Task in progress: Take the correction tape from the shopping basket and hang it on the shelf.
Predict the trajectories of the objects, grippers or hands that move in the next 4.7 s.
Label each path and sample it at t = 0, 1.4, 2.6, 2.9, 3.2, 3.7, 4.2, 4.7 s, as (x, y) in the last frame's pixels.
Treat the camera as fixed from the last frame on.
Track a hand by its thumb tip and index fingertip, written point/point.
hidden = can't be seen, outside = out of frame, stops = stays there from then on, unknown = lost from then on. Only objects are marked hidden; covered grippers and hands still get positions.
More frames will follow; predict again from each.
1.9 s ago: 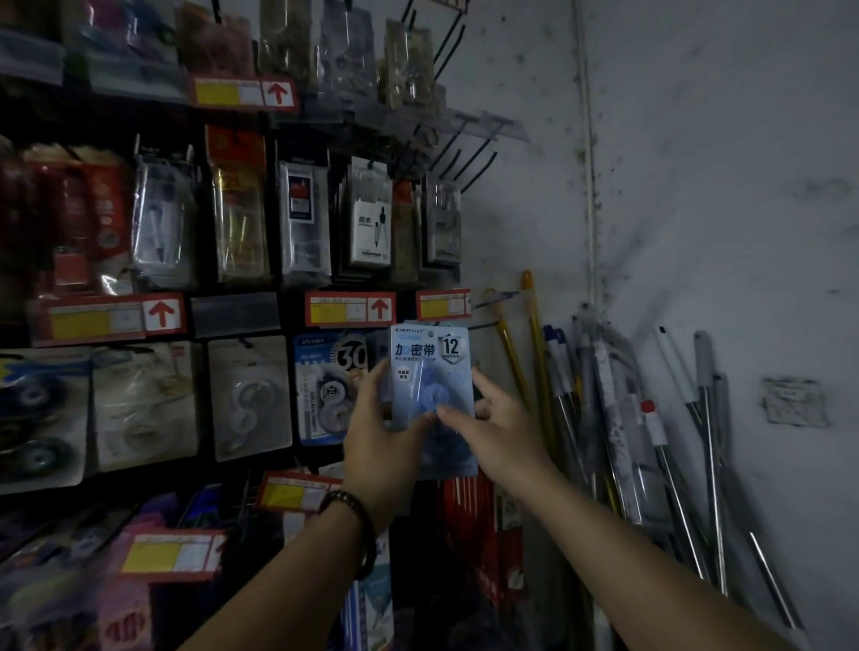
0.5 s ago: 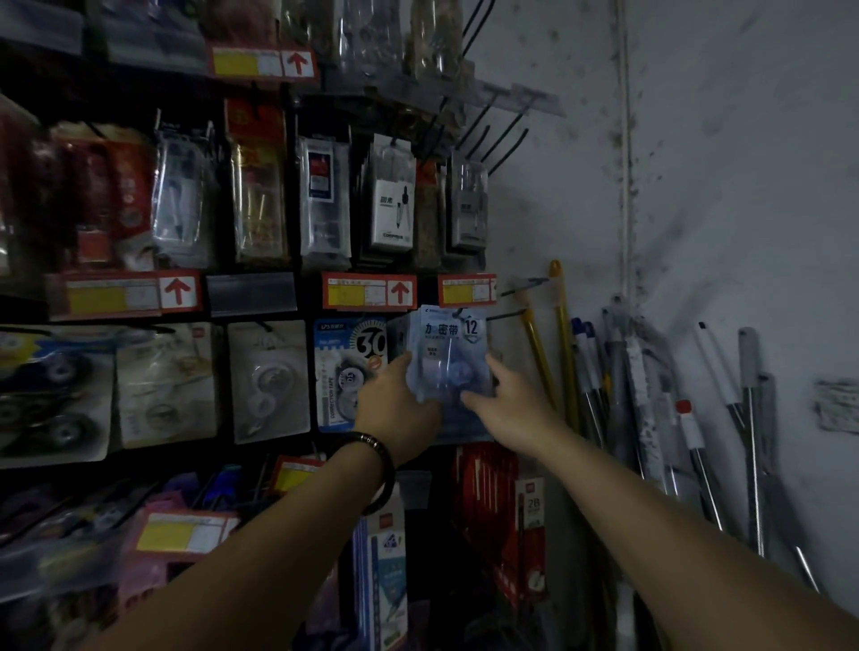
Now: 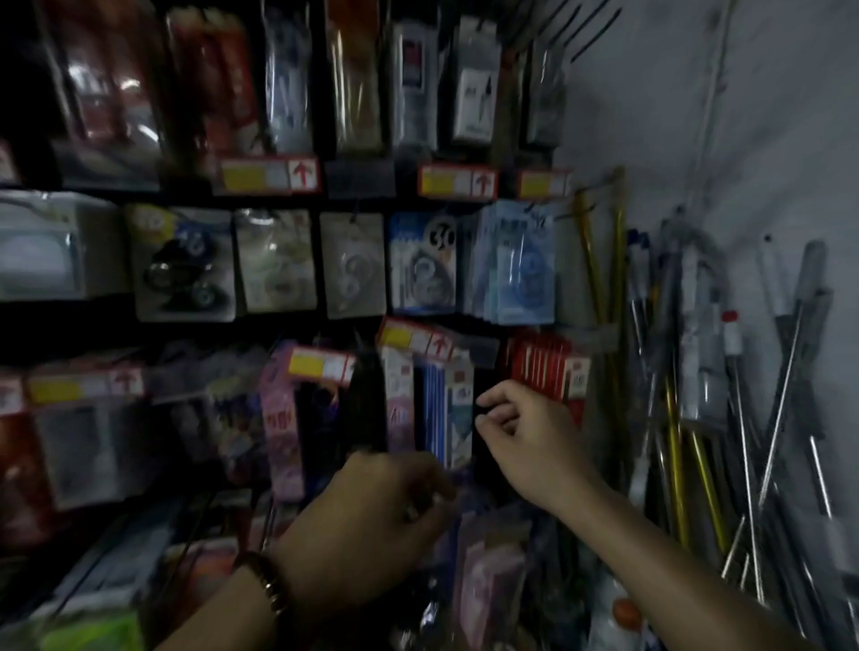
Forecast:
left hand: (457, 501)/(450, 502) outside outside outside outside outside outside outside
right hand: (477, 415)/(476, 410) outside outside outside outside outside outside outside

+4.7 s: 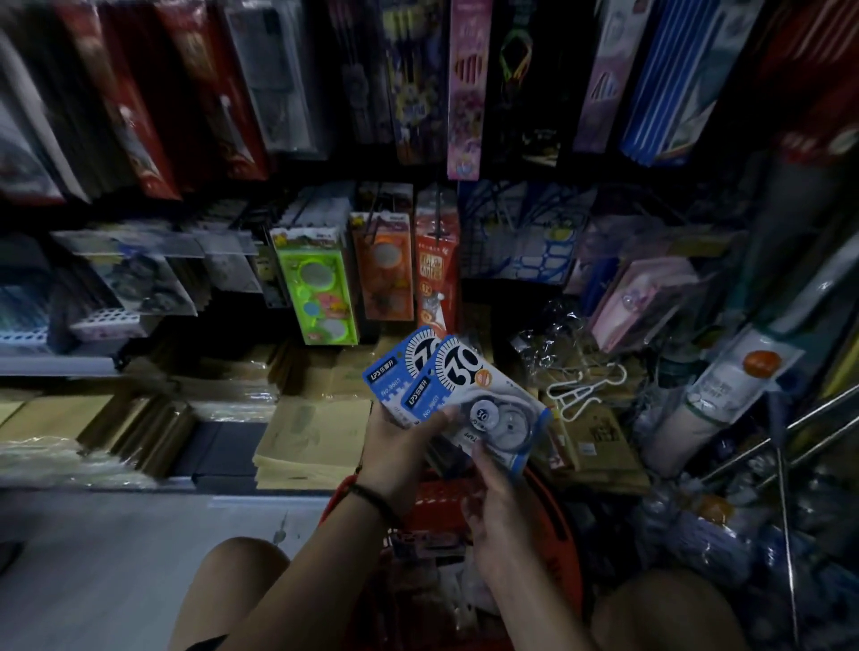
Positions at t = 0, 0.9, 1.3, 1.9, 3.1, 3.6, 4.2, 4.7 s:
blue '30' pack with purple correction tape: (409, 380) (455, 181) (547, 33) outside outside outside outside outside
blue '30' pack with white correction tape: (481, 404) (537, 278) (653, 112) outside hidden hidden hidden hidden
left hand: (452, 421)/(433, 396) (488, 222)/(482, 203) (549, 34)/(544, 12) outside outside outside outside outside
right hand: (471, 443)/(472, 442) (567, 240)/(574, 217) (710, 60)/outside outside outside outside outside outside

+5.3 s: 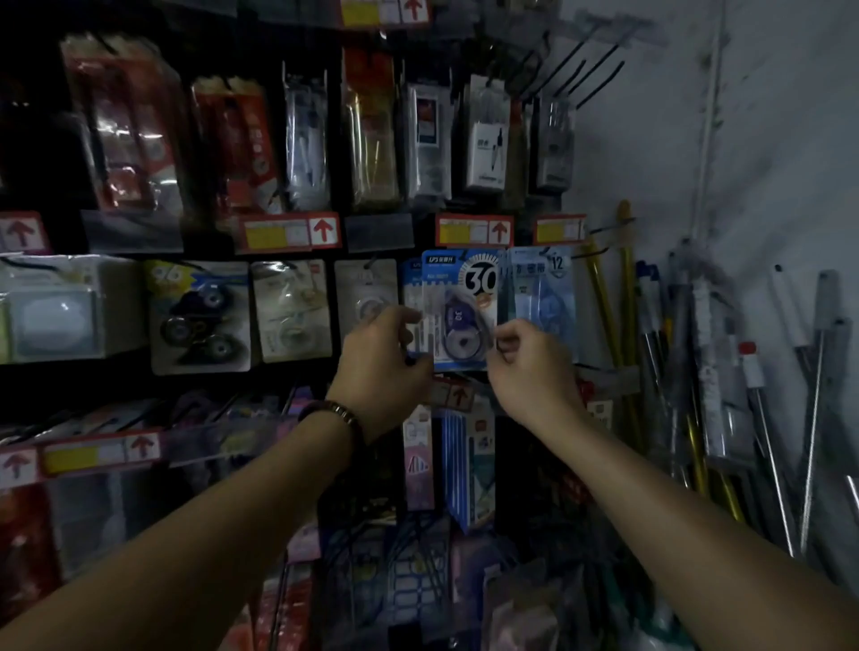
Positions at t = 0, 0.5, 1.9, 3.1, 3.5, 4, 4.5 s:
left hand: (428, 350)/(417, 314) outside outside outside outside outside outside
right hand: (489, 351)/(489, 339) outside outside outside outside outside outside

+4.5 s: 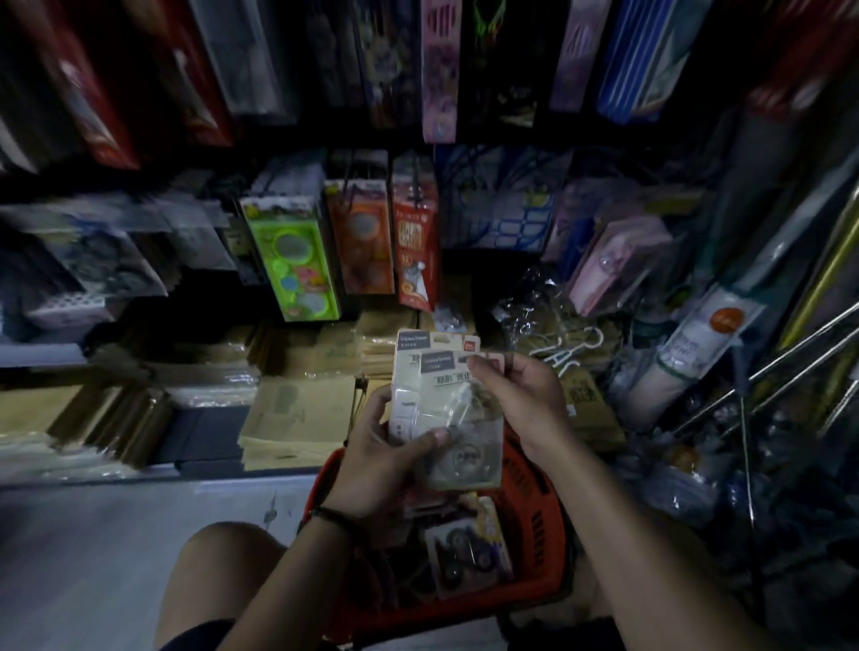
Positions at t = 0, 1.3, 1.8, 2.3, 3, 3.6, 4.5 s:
cream correction tape pack: (413, 383) outside outside outside outside outside outside
cream correction tape pack: (460, 419) outside outside outside outside outside hidden
left hand: (441, 445)/(420, 402) outside outside outside outside outside outside
right hand: (468, 360)/(469, 363) outside outside outside outside outside outside

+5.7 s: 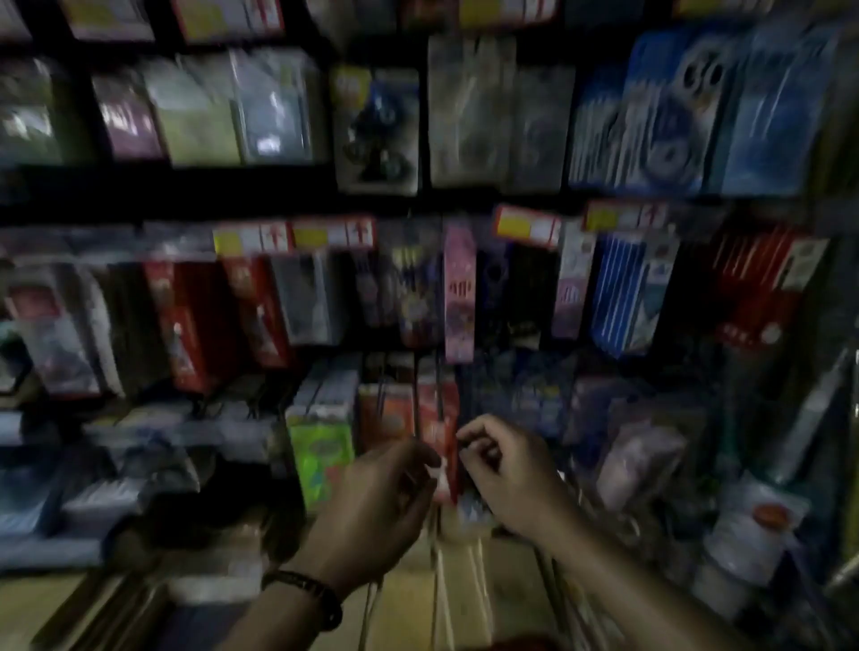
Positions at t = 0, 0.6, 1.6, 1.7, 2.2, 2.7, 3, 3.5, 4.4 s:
yellow '96' correction tape multipack: hidden outside outside outside outside outside outside outside (412, 645)
blue '30' pack with white correction tape: hidden hidden outside outside outside outside outside outside (497, 630)
left hand: (434, 478)/(445, 468) outside outside outside outside outside outside outside outside/(412, 637)
right hand: (462, 450)/(459, 450) outside outside outside outside outside outside outside outside/(495, 646)

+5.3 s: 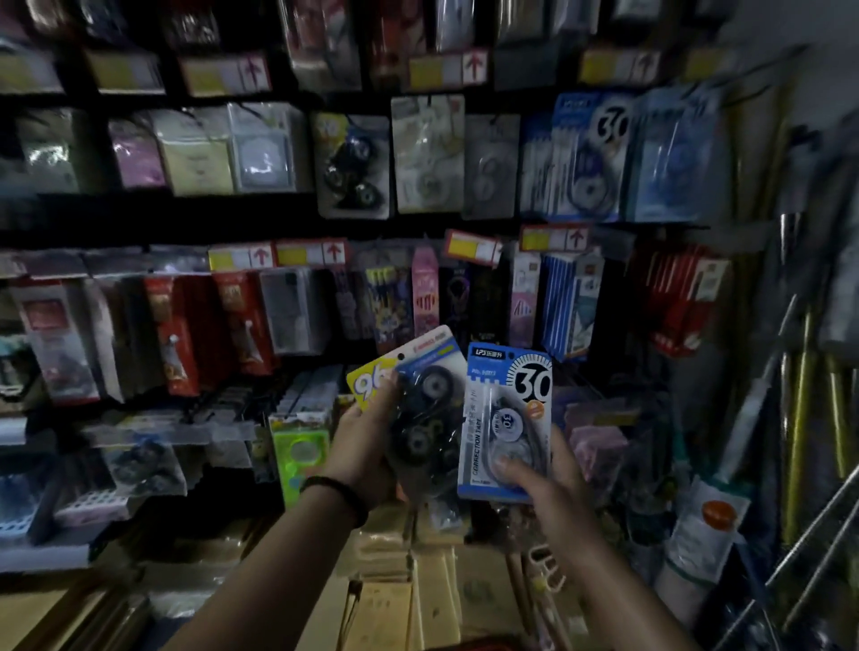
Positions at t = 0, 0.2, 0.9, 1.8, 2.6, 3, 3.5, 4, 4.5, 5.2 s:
yellow '96' correction tape multipack: (416, 413) (451, 378) (505, 237) (501, 208) (496, 199) (452, 196) (344, 158) (321, 138) (328, 148) (332, 141)
blue '30' pack with white correction tape: (505, 423) (529, 388) (615, 174) (608, 153) (599, 156) (585, 148) stops
left hand: (404, 373)/(416, 386) (475, 373)/(469, 359) (503, 231)/(496, 212) (498, 200)/(491, 177) (496, 191)/(485, 172) (434, 188)/(422, 165) (328, 172)/(303, 144) (308, 150)/(276, 109) (312, 157)/(286, 122) (354, 420)/(354, 415)
right hand: (495, 457)/(511, 416) (517, 413)/(536, 381) (604, 194)/(648, 149) (600, 174)/(642, 123) (601, 172)/(621, 147) (495, 168)/(510, 141) (358, 194)/(362, 135) (348, 174)/(351, 109) (350, 167)/(368, 154) (381, 376)/(383, 377)

